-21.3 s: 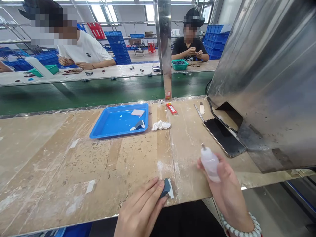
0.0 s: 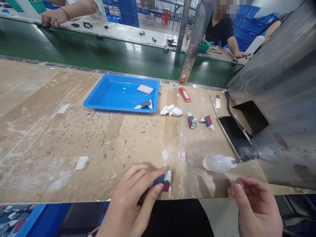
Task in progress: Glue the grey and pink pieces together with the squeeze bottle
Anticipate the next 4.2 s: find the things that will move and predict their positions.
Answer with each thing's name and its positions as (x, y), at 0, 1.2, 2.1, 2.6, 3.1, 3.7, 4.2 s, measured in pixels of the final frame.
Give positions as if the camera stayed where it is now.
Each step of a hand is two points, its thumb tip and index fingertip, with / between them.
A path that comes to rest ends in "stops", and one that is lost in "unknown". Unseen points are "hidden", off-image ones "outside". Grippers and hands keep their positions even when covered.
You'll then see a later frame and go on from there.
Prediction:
translucent squeeze bottle: (219, 163) hidden (205, 198) (206, 202) (224, 179) (227, 184) (224, 189)
grey and pink plastic piece: (163, 180) (162, 182) (162, 184) (162, 184) (164, 191) (173, 191) (171, 186)
left hand: (159, 182)/(167, 174) (153, 193)/(162, 191) (153, 195)/(161, 194) (153, 195)/(163, 194) (154, 214)/(168, 209) (166, 201)/(170, 199) (164, 192)/(166, 197)

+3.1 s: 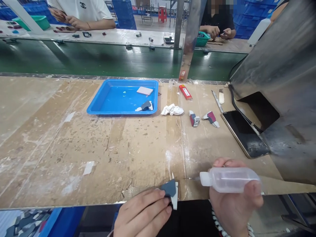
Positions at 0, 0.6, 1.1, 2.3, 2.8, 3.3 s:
translucent squeeze bottle: (231, 180) (235, 185) (232, 190) (232, 227) (227, 168) (217, 163)
grey and pink plastic piece: (169, 192) (178, 192) (176, 187) (173, 182) (178, 189) (174, 207)
left hand: (160, 216)/(174, 210) (171, 203)/(175, 201) (169, 194)/(171, 199) (167, 186)/(171, 193) (170, 198)/(175, 191) (167, 219)/(171, 200)
right hand: (251, 176)/(227, 170) (242, 176)/(227, 175) (236, 189)/(223, 180) outside/(219, 201) (225, 171)/(231, 157) (230, 184)/(237, 173)

